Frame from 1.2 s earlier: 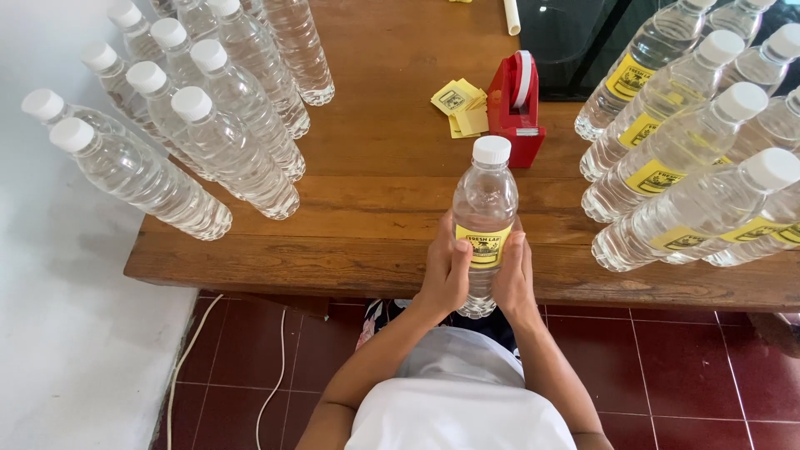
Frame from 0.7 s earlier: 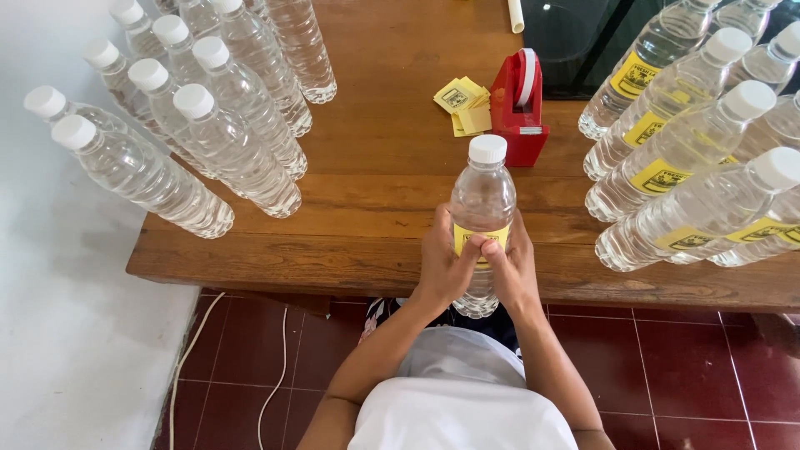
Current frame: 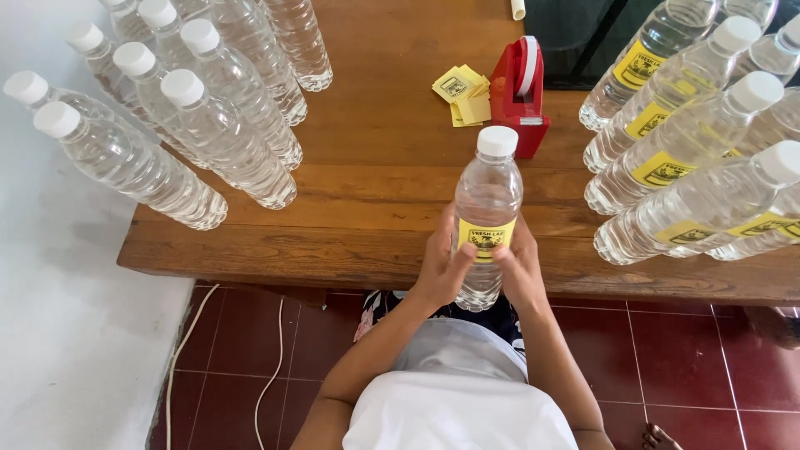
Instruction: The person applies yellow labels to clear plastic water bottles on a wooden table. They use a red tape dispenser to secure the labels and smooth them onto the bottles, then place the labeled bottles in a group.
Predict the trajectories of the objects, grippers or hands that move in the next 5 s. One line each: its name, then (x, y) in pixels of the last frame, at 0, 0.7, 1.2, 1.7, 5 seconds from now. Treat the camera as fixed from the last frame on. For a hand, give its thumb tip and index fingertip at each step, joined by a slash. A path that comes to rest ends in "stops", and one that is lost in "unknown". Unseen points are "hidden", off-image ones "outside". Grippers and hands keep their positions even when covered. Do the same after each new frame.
clear water bottle with yellow label: (486, 220) (501, 223) (505, 232) (534, 227) outside
left hand: (472, 249)/(477, 197) (474, 239)/(485, 185) (494, 272)/(479, 192) (524, 236)/(536, 182) outside/(798, 74)
right hand: (489, 247)/(479, 200) (534, 233)/(516, 185) (558, 264)/(529, 191) (520, 217)/(546, 163) (777, 100)/outside

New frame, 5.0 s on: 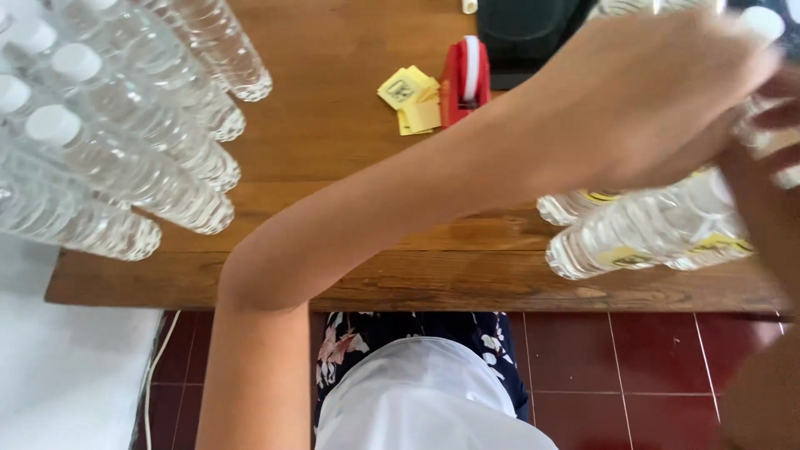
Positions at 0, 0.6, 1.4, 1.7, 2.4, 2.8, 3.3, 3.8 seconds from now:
yellow paper label: hidden (414, 116) (404, 173) (385, 232) (361, 226) (354, 221) stops
left hand: (721, 87)/(715, 95) (393, 149)/(398, 140) (354, 164)/(361, 128) (367, 261)/(377, 242) (348, 257)/(349, 234) (397, 266)/(383, 236) (350, 251)/(344, 227) (354, 255)/(354, 221)
right hand: (705, 116)/(744, 78) (421, 138)/(420, 130) (413, 160)/(401, 154) (375, 217)/(362, 224) (404, 250)/(381, 245) (388, 224)/(362, 215) (401, 246)/(377, 229) (385, 253)/(368, 234)

